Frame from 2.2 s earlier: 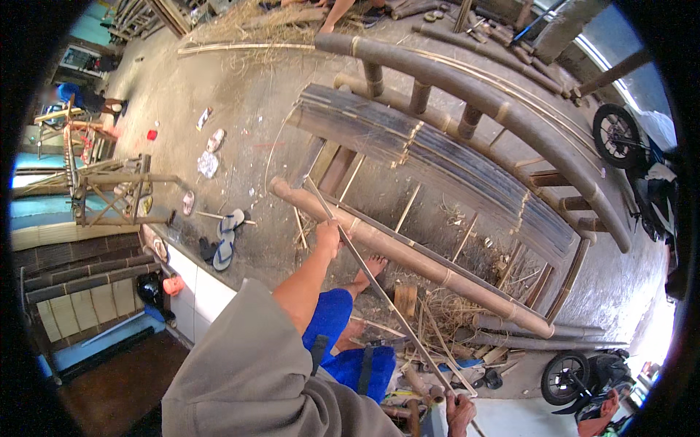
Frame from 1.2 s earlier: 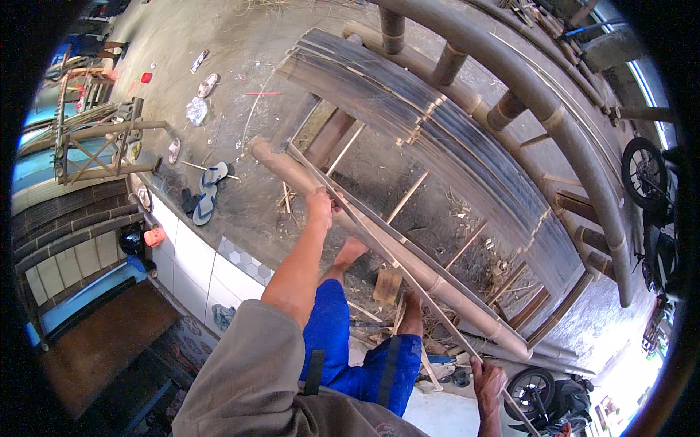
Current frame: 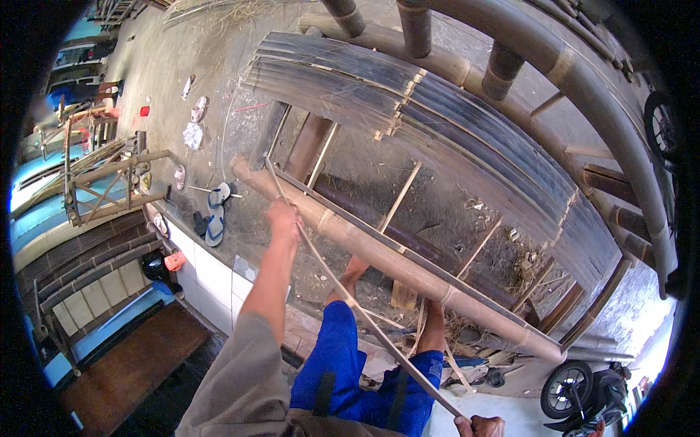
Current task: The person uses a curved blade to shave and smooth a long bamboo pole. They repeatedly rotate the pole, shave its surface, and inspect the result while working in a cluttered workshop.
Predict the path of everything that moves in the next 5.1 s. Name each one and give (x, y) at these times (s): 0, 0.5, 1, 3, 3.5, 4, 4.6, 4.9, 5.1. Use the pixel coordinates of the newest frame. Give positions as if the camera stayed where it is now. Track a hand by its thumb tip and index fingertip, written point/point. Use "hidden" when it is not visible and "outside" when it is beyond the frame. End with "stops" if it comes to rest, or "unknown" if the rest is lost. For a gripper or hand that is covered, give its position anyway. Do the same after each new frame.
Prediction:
long thin bamboo slat: (350, 300) (360, 291) (404, 245) (406, 247) (405, 247) (405, 249) (409, 203) (391, 242) (401, 289)
left hand: (282, 197)/(288, 201) (284, 193)/(291, 199) (305, 195)/(317, 202) (414, 264)/(405, 267) (434, 249)/(434, 262) (302, 190)/(294, 190) (310, 180)/(315, 183) (341, 216)/(336, 190) (336, 252)/(334, 235)
right hand: (457, 421)/(468, 433) (454, 410)/(464, 419) (515, 325)/(526, 334) (474, 295)/(486, 304) (471, 294)/(481, 303) (459, 292)/(472, 294) (473, 276)/(485, 291) (449, 305)/(462, 316) (458, 328)/(473, 330)

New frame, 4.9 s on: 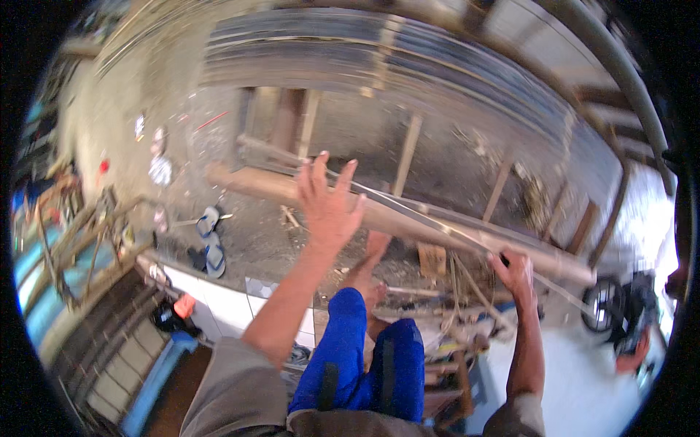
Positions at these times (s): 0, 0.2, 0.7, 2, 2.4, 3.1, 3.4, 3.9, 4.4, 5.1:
long thin bamboo slat: (410, 210) (442, 254) (501, 226) (445, 276) (442, 288) (453, 285) (450, 281) (537, 263) (552, 263) (465, 206)
dark-handled machete blade: hidden (428, 302) (428, 302) (419, 291) (434, 273) (437, 268) (446, 260) (437, 274) stops
left hand: (356, 197)/(343, 169) (361, 238)/(353, 221) (433, 292)/(412, 293) (458, 283)/(446, 282) (457, 291)/(445, 288) (461, 289)/(452, 288) (460, 286)/(449, 285) (489, 278)/(483, 271) (482, 236)/(474, 222) (402, 192)/(396, 184)
right hand: (490, 255)/(504, 262) (507, 275)/(521, 272) (439, 338)/(446, 335) (396, 297)/(401, 297) (418, 282)/(420, 281) (421, 278)/(420, 278) (421, 273)/(420, 275) (442, 280)/(450, 280) (512, 288)/(535, 295) (483, 220)/(505, 212)

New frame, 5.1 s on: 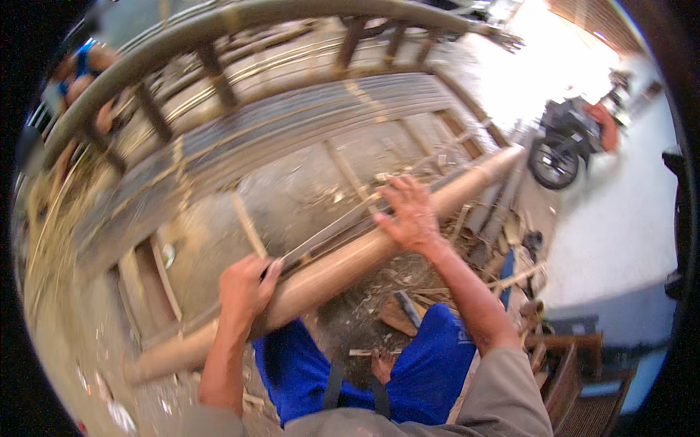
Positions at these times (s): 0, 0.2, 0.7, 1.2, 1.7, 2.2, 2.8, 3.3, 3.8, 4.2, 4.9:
long thin bamboo slat: (345, 222) (320, 235) (284, 247) (299, 235) (302, 233) (287, 273) (251, 278) (339, 225) (369, 200) (368, 210) (360, 216)
left hand: (279, 265)/(272, 267) (272, 255)/(267, 260) (135, 289)/(155, 289) (245, 293)/(246, 300) (246, 308)/(267, 314) (204, 290)/(190, 295) (172, 293)/(172, 306) (247, 279)/(230, 270) (290, 257)/(273, 254) (286, 267)/(272, 263) (287, 260)/(274, 256)
right hand: (378, 219)/(384, 191) (375, 210)/(380, 184) (372, 208)/(384, 193) (375, 209)/(388, 196) (384, 204)/(395, 190) (371, 241)/(381, 229) (316, 249)/(334, 238) (313, 235)/(314, 214) (451, 146)/(463, 145) (457, 152)/(467, 148) (450, 156)/(461, 153)

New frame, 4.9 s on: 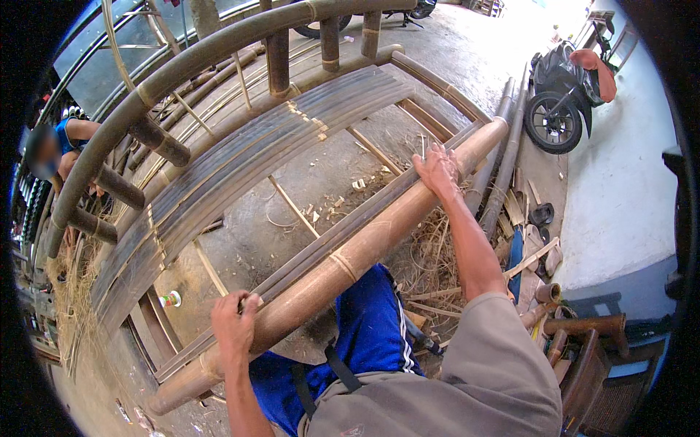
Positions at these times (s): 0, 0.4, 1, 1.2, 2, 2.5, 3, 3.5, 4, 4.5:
long thin bamboo slat: (317, 244) (301, 262) (248, 299) (251, 299) (269, 286) (259, 295) (266, 292) (258, 293) (269, 286) (295, 270)
left hand: (250, 300)/(239, 297) (264, 291)/(265, 284) (170, 360)/(169, 359) (169, 358)/(173, 361) (275, 324)/(236, 301) (242, 316)/(232, 323) (257, 316)/(243, 314) (255, 314)/(239, 295) (248, 318)/(241, 297) (246, 319)/(242, 307)
right hand: (417, 151)/(432, 143) (407, 163)/(420, 153) (349, 212)/(349, 204) (350, 211)/(352, 204) (347, 221)/(344, 210) (350, 242)/(357, 222) (352, 244)/(364, 227) (343, 248)/(352, 230) (335, 223)/(340, 202) (329, 250)/(356, 233)

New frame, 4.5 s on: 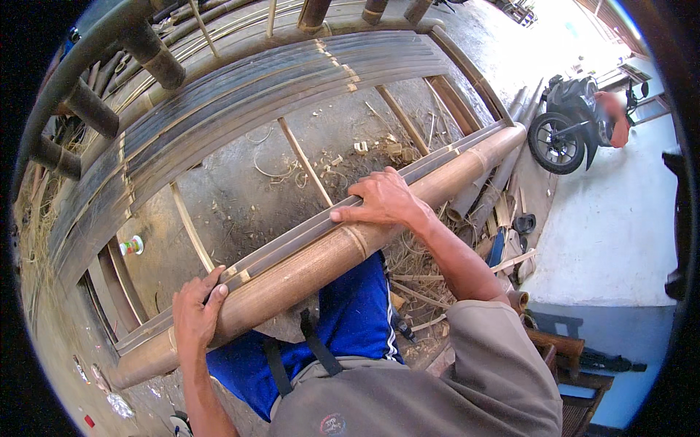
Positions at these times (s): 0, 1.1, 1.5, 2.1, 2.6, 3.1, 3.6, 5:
long thin bamboo slat: (290, 236) (246, 258) (242, 257) (247, 259) (235, 257) (242, 261) (243, 253) (238, 250)
left hand: (225, 289)/(220, 272) (241, 284)/(215, 275) (240, 285)/(216, 276) (231, 276)/(220, 289) (218, 270)/(201, 263) (237, 281)/(217, 279) (233, 274)/(213, 275) (233, 276)/(223, 285)
right hand: (335, 219)/(362, 203) (351, 214)/(355, 182) (359, 207)/(361, 188) (341, 231)/(365, 213) (329, 237)/(354, 215) (332, 227)/(350, 195) (333, 200)/(361, 192) (343, 225)/(358, 205)

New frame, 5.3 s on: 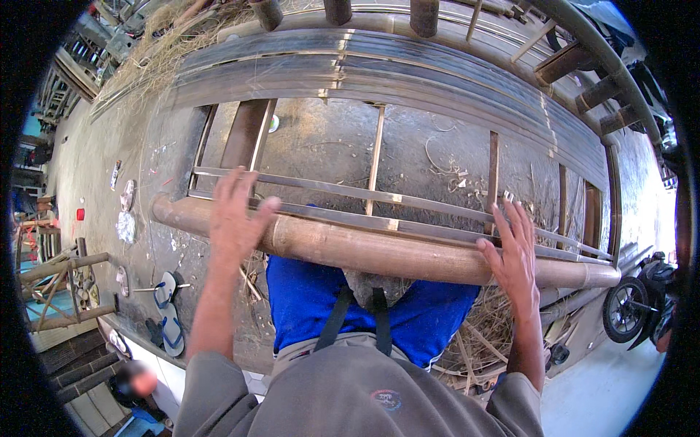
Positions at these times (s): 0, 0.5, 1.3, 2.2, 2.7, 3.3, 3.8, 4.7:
long thin bamboo slat: (395, 198) (387, 211) (375, 211) (486, 229) (508, 230) (533, 239) (526, 237) (472, 223)
left hand: (275, 201)/(255, 176) (234, 184)/(229, 185) (242, 198)/(225, 184) (442, 228)/(422, 213) (434, 230)/(419, 213) (424, 230)/(400, 219) (429, 230)/(396, 218) (450, 229)/(417, 223)
right hand: (480, 244)/(498, 211) (480, 237)/(485, 217) (482, 236)/(487, 217) (497, 231)/(511, 206) (589, 243)/(588, 242) (605, 250)/(599, 252) (601, 251)/(599, 252) (567, 235)/(568, 245)

